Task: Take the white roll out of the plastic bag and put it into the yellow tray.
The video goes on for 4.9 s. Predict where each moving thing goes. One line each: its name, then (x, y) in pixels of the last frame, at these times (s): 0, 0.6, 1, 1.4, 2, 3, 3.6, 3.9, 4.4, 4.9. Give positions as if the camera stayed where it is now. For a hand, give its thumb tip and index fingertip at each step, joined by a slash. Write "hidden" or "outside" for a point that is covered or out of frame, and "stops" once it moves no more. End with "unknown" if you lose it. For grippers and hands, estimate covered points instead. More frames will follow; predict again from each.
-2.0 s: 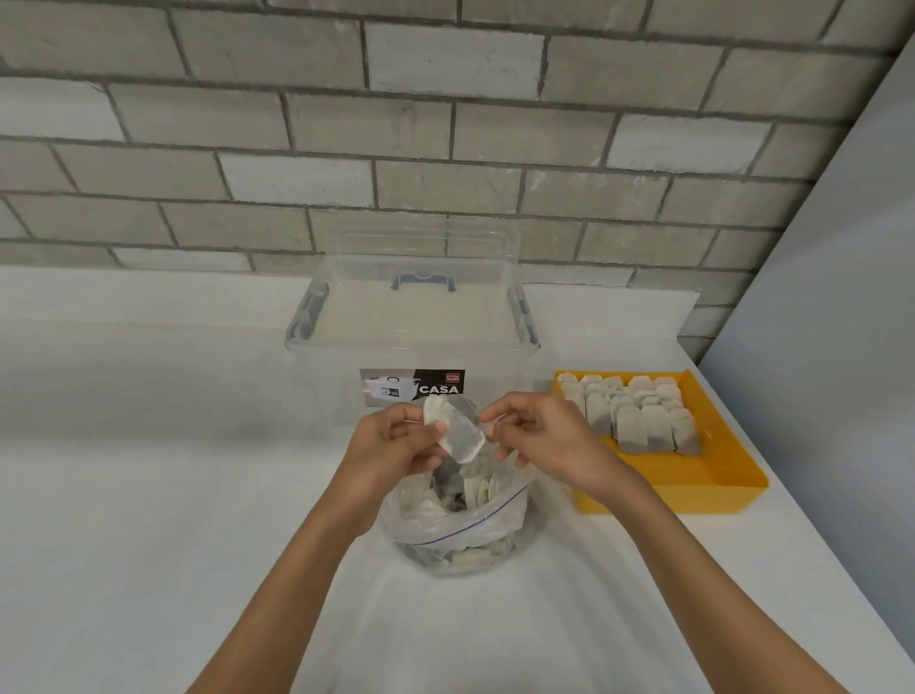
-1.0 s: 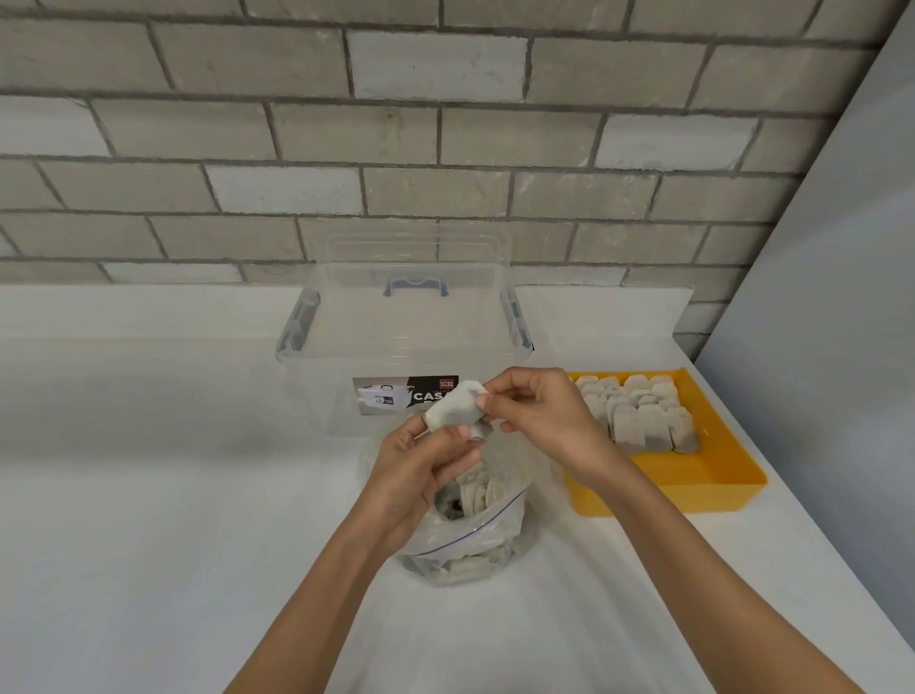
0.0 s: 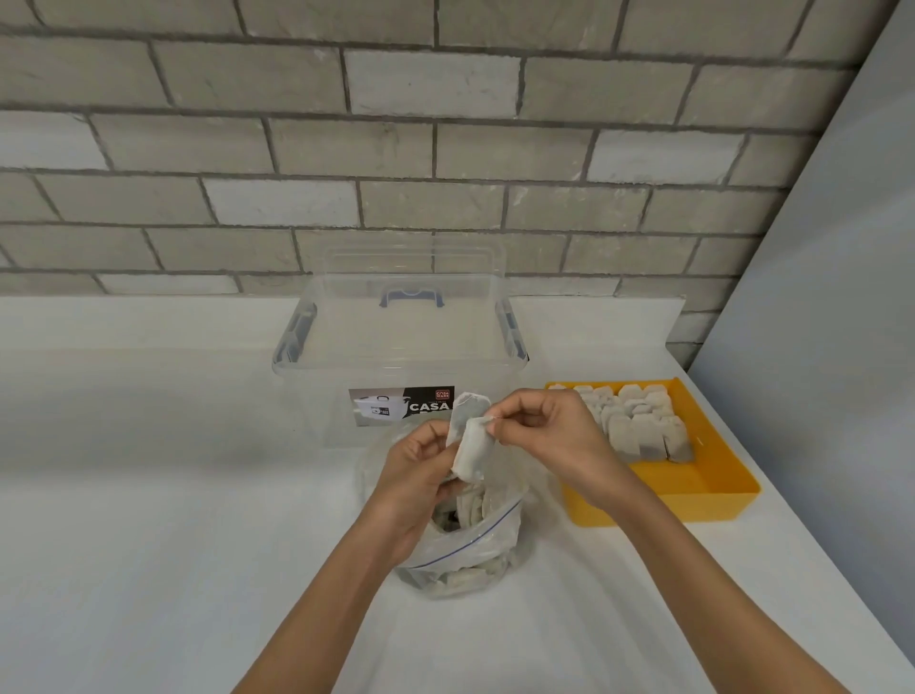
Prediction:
white tea-bag-like roll: (473, 448) (502, 404) (598, 399) (594, 442) (594, 432) hidden (597, 435) stops
white tea-bag-like roll: (465, 411) (483, 398) (545, 389) (564, 401) (576, 407) (572, 432) stops
white tea-bag-like roll: hidden hidden hidden hidden hidden hidden hidden hidden (436, 490) (444, 448)
left hand: (474, 444)/(477, 431) (496, 376)/(498, 369) (540, 364)/(543, 361) (557, 380)/(562, 376) (570, 386)/(574, 380) (552, 385)/(560, 381) (500, 411)/(506, 407) (440, 468)/(456, 465) (428, 503)/(429, 471) (434, 447)/(427, 444)
right hand: (488, 427)/(483, 422) (522, 389)/(513, 382) (625, 376)/(605, 372) (612, 415)/(592, 420) (616, 398)/(598, 397) (589, 422)/(575, 418) (627, 393)/(601, 390) (499, 456)/(476, 455) (446, 485)/(450, 475) (459, 451)/(466, 443)

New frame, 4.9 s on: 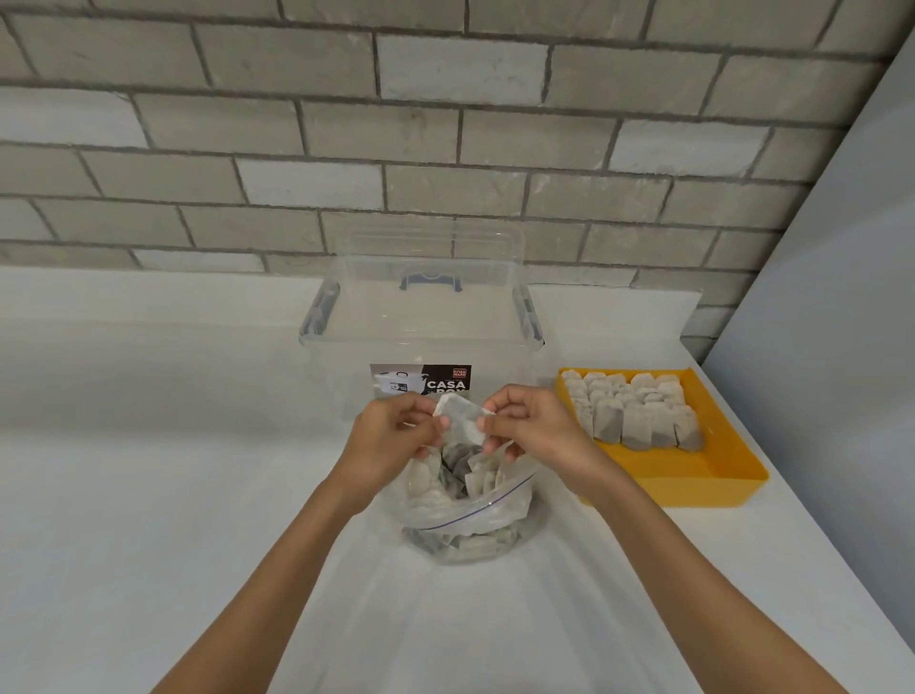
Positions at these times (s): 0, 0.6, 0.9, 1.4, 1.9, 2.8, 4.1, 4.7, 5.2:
white tea-bag-like roll: (460, 421) (465, 400) (450, 402) (415, 421) (449, 398) (569, 380) (590, 428) stops
white tea-bag-like roll: hidden hidden hidden hidden (482, 388) (626, 360) (632, 393) (618, 425) (611, 431)
left hand: (451, 420)/(444, 417) (470, 379)/(473, 371) (454, 384)/(457, 376) (422, 400)/(416, 403) (459, 406)/(454, 396) (600, 363)/(592, 364) (601, 390)/(625, 385) (592, 385)/(604, 377) (536, 412)/(548, 400)
right hand: (475, 425)/(482, 417) (469, 414)/(468, 408) (487, 415)/(470, 411) (477, 452)/(466, 454) (496, 391)/(497, 389) (609, 341)/(604, 335) (634, 392)/(624, 390) (628, 427)/(624, 426) (617, 387)/(601, 386)

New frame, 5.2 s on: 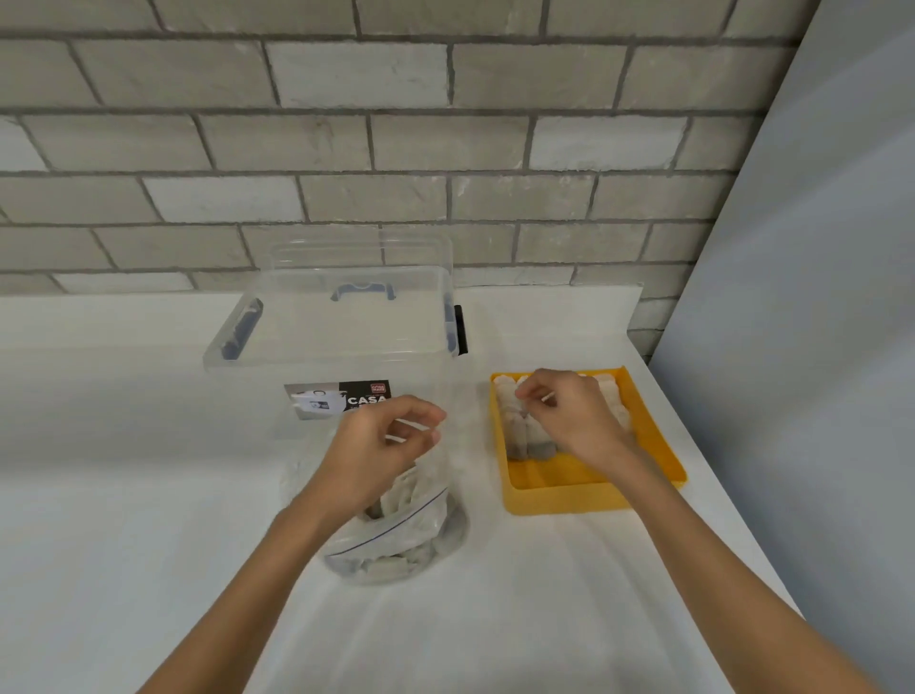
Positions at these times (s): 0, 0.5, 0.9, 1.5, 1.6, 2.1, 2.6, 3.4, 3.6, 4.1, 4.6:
white tea-bag-like roll: hidden hidden (368, 465) (357, 436) (343, 440) (313, 445) (312, 436) (389, 436) (398, 438) (463, 398) (567, 435)
white tea-bag-like roll: hidden hidden hidden hidden hidden hidden (359, 460) (408, 422) (414, 426) (476, 373) (597, 425)
left hand: (436, 430)/(446, 418) (348, 514)/(345, 470) (346, 511)/(345, 469) (354, 420)/(356, 415) (345, 417)/(346, 415) (315, 418)/(319, 417) (316, 411)/(318, 412) (393, 427)/(406, 425) (404, 436)/(413, 425) (471, 383)/(468, 381) (561, 417)/(565, 409)
right hand: (532, 396)/(517, 395) (387, 467)/(387, 456) (386, 473)/(376, 453) (371, 447)/(369, 425) (379, 452)/(368, 433) (348, 482)/(357, 488) (374, 450)/(378, 446) (421, 396)/(410, 406) (430, 396)/(423, 409) (487, 358)/(481, 354) (610, 400)/(595, 403)

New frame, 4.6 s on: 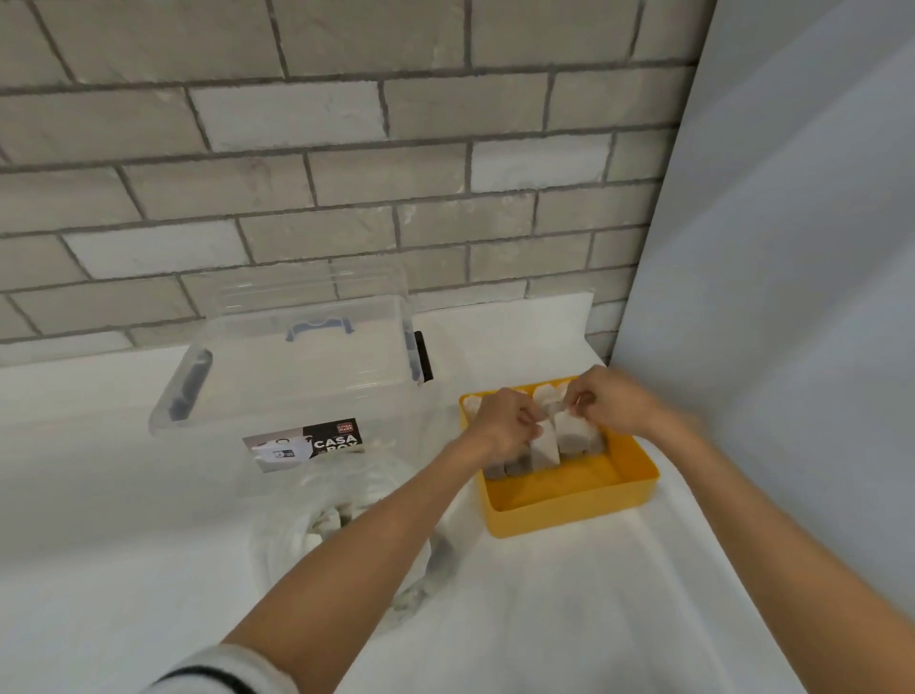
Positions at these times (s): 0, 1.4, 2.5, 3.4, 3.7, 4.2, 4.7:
white tea-bag-like roll: hidden hidden (389, 522) (372, 457) (456, 391) (596, 440) (597, 438)
white tea-bag-like roll: hidden hidden (357, 526) (374, 489) (430, 445) (455, 458) (468, 456)
left hand: (535, 429)/(538, 421) (514, 415)/(524, 409) (359, 527)/(350, 528) (392, 485)/(387, 471) (432, 458)/(431, 443) (454, 470)/(454, 454) (466, 468)/(468, 450)
right hand: (579, 406)/(565, 411) (558, 368)/(537, 370) (411, 484)/(380, 490) (385, 418)/(373, 417) (472, 356)/(459, 358) (600, 413)/(596, 414) (602, 401)/(592, 392)

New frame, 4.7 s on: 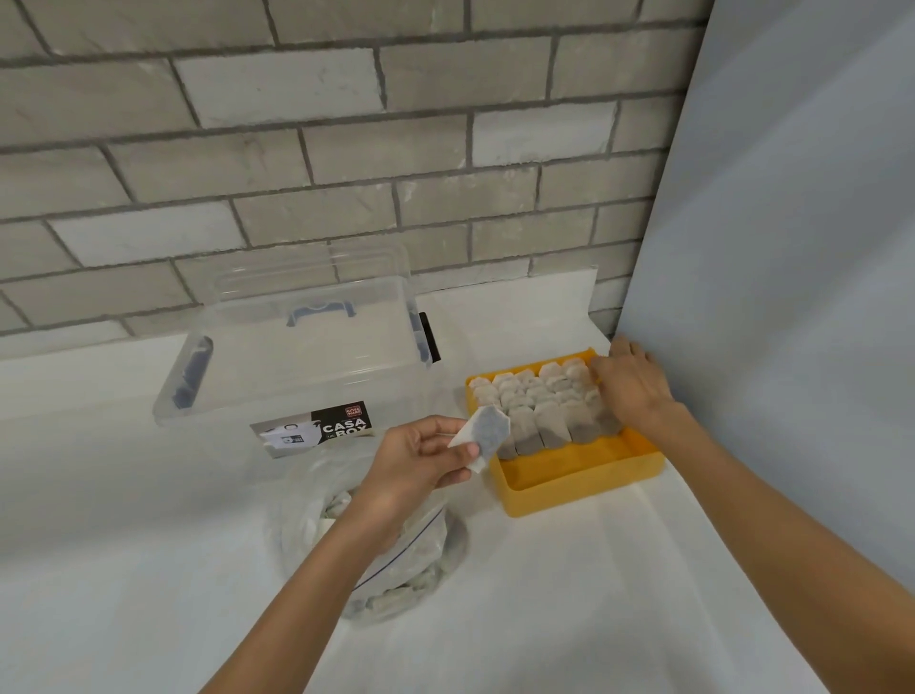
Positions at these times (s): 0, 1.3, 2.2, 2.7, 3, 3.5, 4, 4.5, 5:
white tea-bag-like roll: (482, 436) (520, 433) (503, 454) stops
white tea-bag-like roll: hidden hidden hidden hidden hidden (357, 494) (360, 493) (381, 480) (505, 396)
white tea-bag-like roll: hidden hidden hidden hidden hidden (321, 505) (336, 471) (345, 467) (407, 452)
left hand: (480, 448)/(480, 430) (459, 438)/(459, 413) (431, 444)/(433, 428) (342, 520)/(355, 499) (319, 549)/(333, 511) (324, 505)/(318, 503) (351, 478)/(339, 454) (366, 481)/(361, 461) (417, 463)/(415, 446)
right hand: (611, 378)/(600, 370) (530, 394)/(509, 406) (518, 396)/(504, 399) (373, 490)/(356, 495) (361, 514)/(363, 524) (376, 478)/(355, 481) (355, 475)/(351, 456) (361, 458)/(349, 436) (510, 379)/(513, 379)

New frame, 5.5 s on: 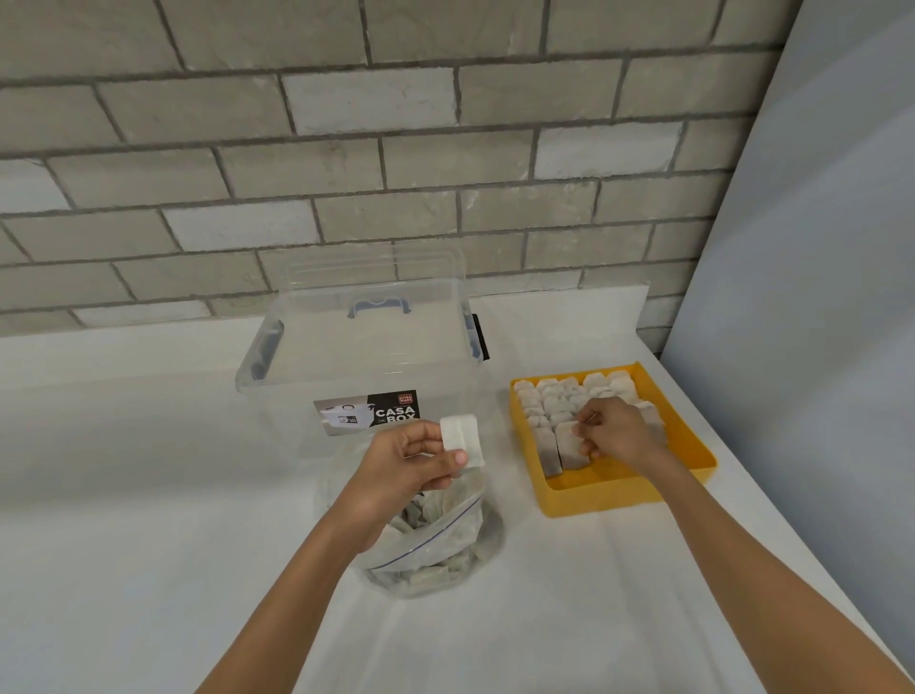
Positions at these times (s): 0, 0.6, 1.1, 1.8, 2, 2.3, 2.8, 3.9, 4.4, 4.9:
white tea-bag-like roll: (462, 441) (492, 436) (542, 412) (601, 441) (601, 441) (597, 442) (597, 442) (597, 442) (597, 442) hidden
white tea-bag-like roll: hidden hidden hidden hidden hidden hidden hidden (389, 485) (428, 444) (525, 388)
white tea-bag-like roll: hidden hidden hidden hidden hidden hidden hidden (400, 502) (451, 429) (562, 413)
left hand: (465, 458)/(463, 442) (499, 455)/(492, 441) (505, 450)/(505, 435) (471, 450)/(485, 444) (464, 450)/(477, 445) (460, 452)/(473, 447) (389, 495)/(378, 468) (356, 498)/(352, 460) (415, 431)/(421, 430) (515, 367)/(520, 355)
right hand: (582, 429)/(579, 425) (521, 384)/(512, 388) (552, 411)/(539, 393) (612, 418)/(592, 419) (611, 416)/(596, 415) (611, 413)/(595, 402) (421, 464)/(402, 466) (401, 479)/(385, 468) (454, 429)/(451, 412) (566, 405)/(557, 383)

